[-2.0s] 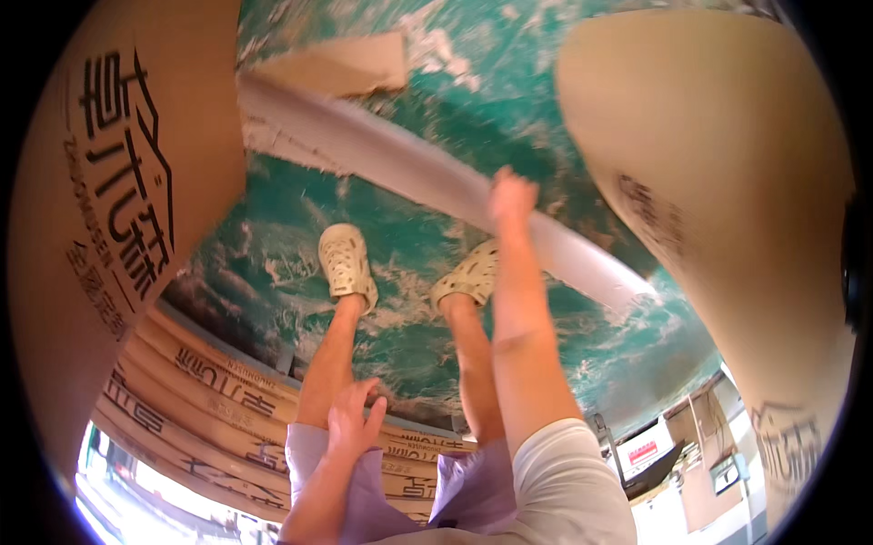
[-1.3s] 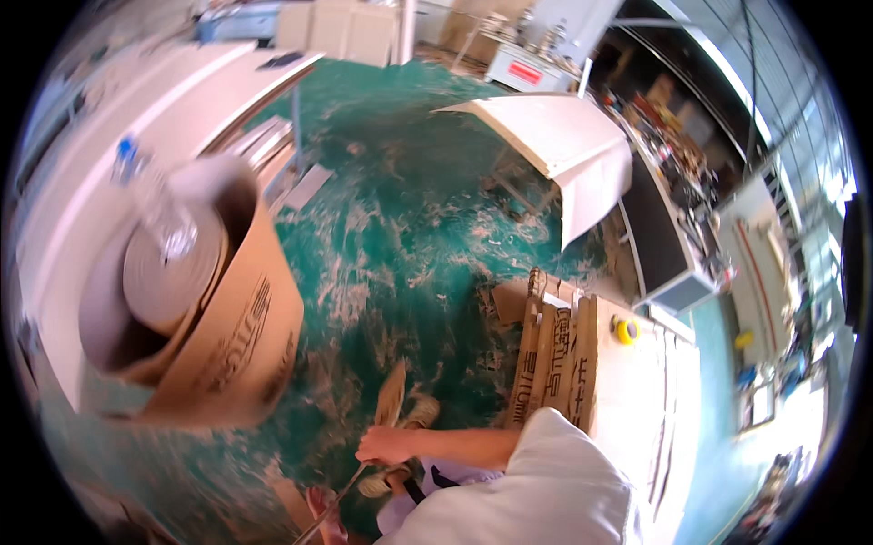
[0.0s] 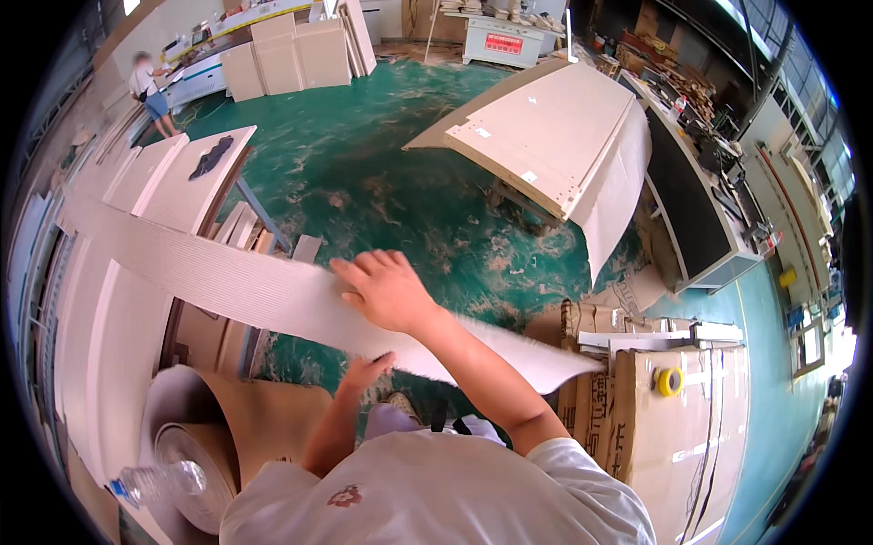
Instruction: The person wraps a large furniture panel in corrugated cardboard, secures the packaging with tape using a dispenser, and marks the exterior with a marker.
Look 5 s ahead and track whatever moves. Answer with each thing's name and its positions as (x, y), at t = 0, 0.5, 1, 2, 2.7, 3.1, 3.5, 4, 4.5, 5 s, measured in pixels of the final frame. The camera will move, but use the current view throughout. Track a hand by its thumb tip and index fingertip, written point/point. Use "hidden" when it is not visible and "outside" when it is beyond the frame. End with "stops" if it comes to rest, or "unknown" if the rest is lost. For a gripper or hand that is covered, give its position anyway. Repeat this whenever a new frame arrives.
long narrow corrugated cardboard strip: (314, 305) (399, 244) (427, 205) (425, 187) (430, 190) (452, 203) (470, 212) (473, 204) (452, 220) (446, 204)
stack of wooden furniture panels with labels: (548, 132) (548, 132) (548, 132) (548, 132) (548, 132) (548, 132) (548, 132) (548, 132) (548, 132) (526, 155)
left hand: (388, 356)/(386, 342) (381, 257)/(382, 252) (376, 155)/(372, 157) (383, 151)/(385, 152) (378, 148)/(373, 146) (394, 161)/(397, 161) (395, 167)/(399, 169) (435, 189)/(432, 188) (429, 201)/(429, 202) (432, 201)/(431, 201)
right hand: (352, 294)/(343, 271) (561, 325)/(581, 330) (548, 345)/(554, 339) (498, 323)/(510, 325) (518, 307)/(529, 309) (541, 316)/(553, 322) (578, 298)/(585, 299) (585, 294)/(595, 295) (535, 212)/(526, 222) (550, 193)/(537, 203)

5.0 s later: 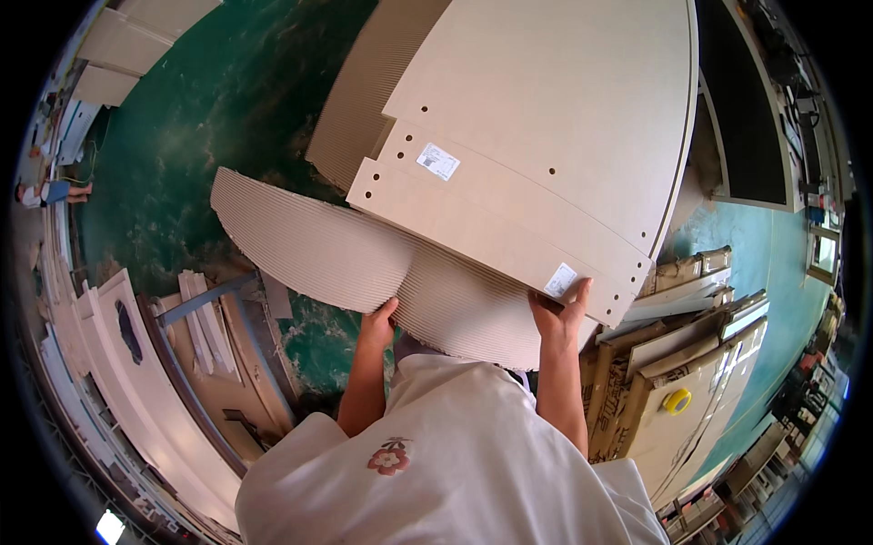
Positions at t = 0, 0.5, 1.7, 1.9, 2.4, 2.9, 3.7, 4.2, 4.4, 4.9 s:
long narrow corrugated cardboard strip: (416, 286) (458, 283) (501, 386) (528, 375) (515, 323) (463, 252) (463, 275) (455, 295) (485, 309) (498, 325)
stack of wooden furniture panels with labels: (546, 136) (557, 129) (604, 167) (598, 162) (572, 150) (553, 121) (574, 134) (606, 141) stops
left hand: (393, 300)/(391, 285) (439, 263)/(447, 250) (434, 287)/(454, 293) (435, 291)/(455, 296) (415, 254)/(443, 249) (394, 227)/(382, 216) (388, 228)/(392, 220) (375, 230)/(386, 226) (416, 255)/(429, 247) (451, 276)/(453, 269)
right hand: (593, 277)/(568, 271) (606, 283)/(578, 276) (584, 289)/(554, 285) (577, 285)/(548, 281) (561, 283)/(541, 275) (571, 266)/(551, 258) (560, 269)/(543, 264) (637, 337)/(636, 335) (663, 323)/(658, 321) (630, 294)/(628, 292)

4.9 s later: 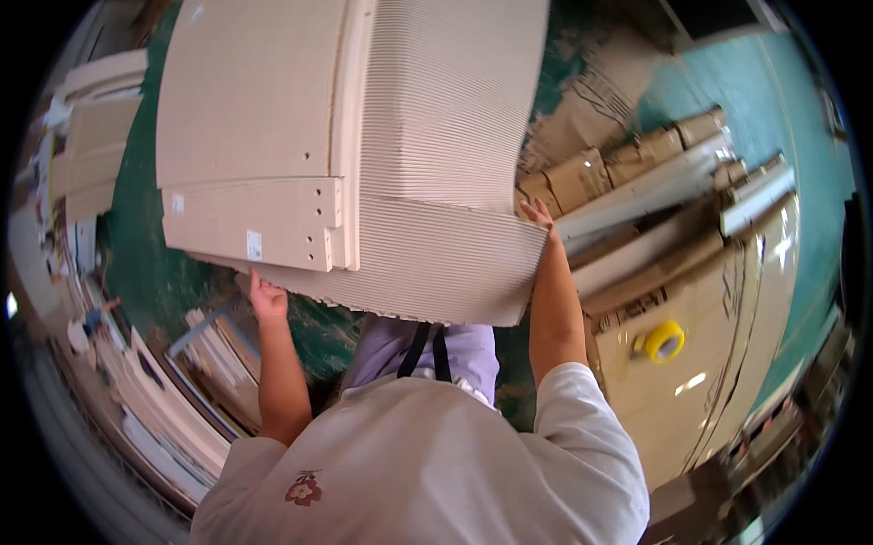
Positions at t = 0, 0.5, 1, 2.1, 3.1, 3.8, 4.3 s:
long narrow corrugated cardboard strip: (375, 286) (380, 251) (371, 249) (333, 286) (306, 284) hidden hidden
large printed corrugated cardboard sheet: (443, 102) (443, 102) (443, 102) (440, 36) outside outside outside
left hand: (253, 268)/(265, 259) (382, 284)/(385, 272) (395, 293)/(406, 292) (422, 344)/(428, 325) (405, 167)/(398, 139) outside/(407, 8) outside
right hand: (521, 202)/(534, 198) (497, 202)/(508, 192) (545, 204)/(560, 191) (610, 204)/(612, 187) (155, 229)/(147, 220) outside unknown

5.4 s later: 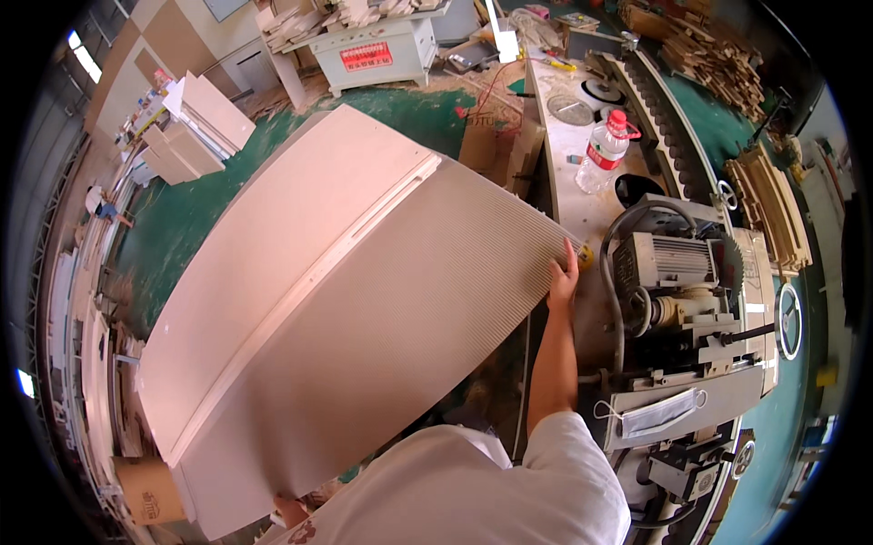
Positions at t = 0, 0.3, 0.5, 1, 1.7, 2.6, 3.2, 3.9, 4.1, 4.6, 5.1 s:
long narrow corrugated cardboard strip: (184, 493) (184, 493) (184, 493) (156, 472) (118, 438) (145, 434) (157, 449) stops
large printed corrugated cardboard sheet: (382, 334) (386, 329) (378, 329) (264, 330) (203, 345) (176, 405) (214, 327) (268, 253) (273, 257) (270, 263) (243, 288)
left hand: (266, 491)/(271, 488) (264, 490)/(269, 487) (261, 497)/(266, 494) (166, 450)/(168, 441) (205, 383)/(195, 392) (159, 441)/(168, 455) (232, 393)/(224, 377) (272, 365)/(262, 331) (273, 368)/(266, 334) (284, 342)/(262, 329) (293, 321)/(270, 316)
right hand: (552, 260)/(566, 239) (562, 241)/(585, 218) (566, 218)/(582, 191) (494, 165)/(512, 151) (316, 239)/(333, 229) (195, 344)/(193, 329) (192, 333)/(192, 315) (342, 226)/(347, 208) (404, 172)/(414, 157) (428, 154)/(440, 153) (343, 221)/(331, 214)

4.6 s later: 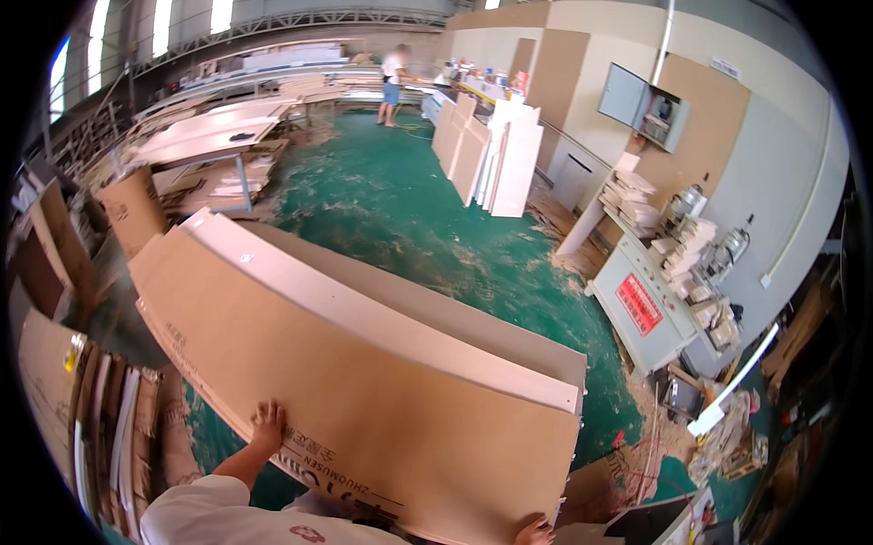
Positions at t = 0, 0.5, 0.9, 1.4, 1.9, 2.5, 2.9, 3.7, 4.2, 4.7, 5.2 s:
large printed corrugated cardboard sheet: (355, 402) (310, 385) (234, 344) (229, 321) (209, 306) (199, 290) (196, 266) (196, 284) (201, 271) (260, 253) (243, 225)
left hand: (280, 436)/(282, 408) (301, 451)/(296, 422) (248, 507)/(242, 496) (192, 486)/(193, 486) (132, 438)/(132, 439) (113, 356)/(114, 359) (118, 282)/(119, 283) (154, 245)/(155, 248) (238, 204)/(243, 204) (271, 231)/(274, 238) (258, 185)/(258, 183)
right hand: (543, 519)/(549, 525) (427, 487)/(430, 473) (257, 429)/(254, 407) (223, 362)/(233, 346) (198, 292)/(209, 281) (204, 273)/(209, 266) (195, 269)/(200, 264) (202, 281)/(206, 287) (188, 275)/(190, 280) (183, 269)/(183, 278) (192, 271)/(189, 281)

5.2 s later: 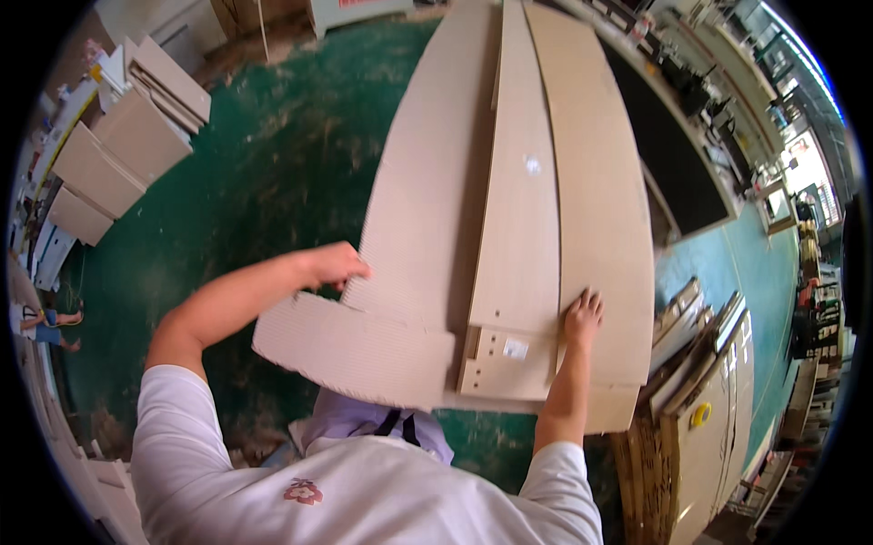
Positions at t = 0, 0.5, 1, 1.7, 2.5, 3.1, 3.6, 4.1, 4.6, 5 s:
large printed corrugated cardboard sheet: (505, 204) (498, 116) (503, 72) (542, 70) (575, 71) (561, 69) (565, 52) (572, 115) (570, 149) (570, 211)
left hand: (370, 274)/(360, 284) (482, 285)/(474, 296) (502, 207)/(506, 208) (465, 65)/(462, 74) (540, 52)/(537, 45) (553, 79)/(555, 79) (539, 19)/(542, 13) (532, 46)/(544, 47) (493, 120)/(524, 134) (488, 102)/(518, 119)
right hand: (578, 300)/(589, 288) (564, 307)/(574, 298) (556, 204)/(571, 202) (562, 157)/(580, 167) (608, 110)/(628, 123) (561, 86)/(571, 93) (531, 85)/(550, 91) (540, 89)/(548, 106) (498, 128)/(512, 145) (492, 290)/(508, 313)

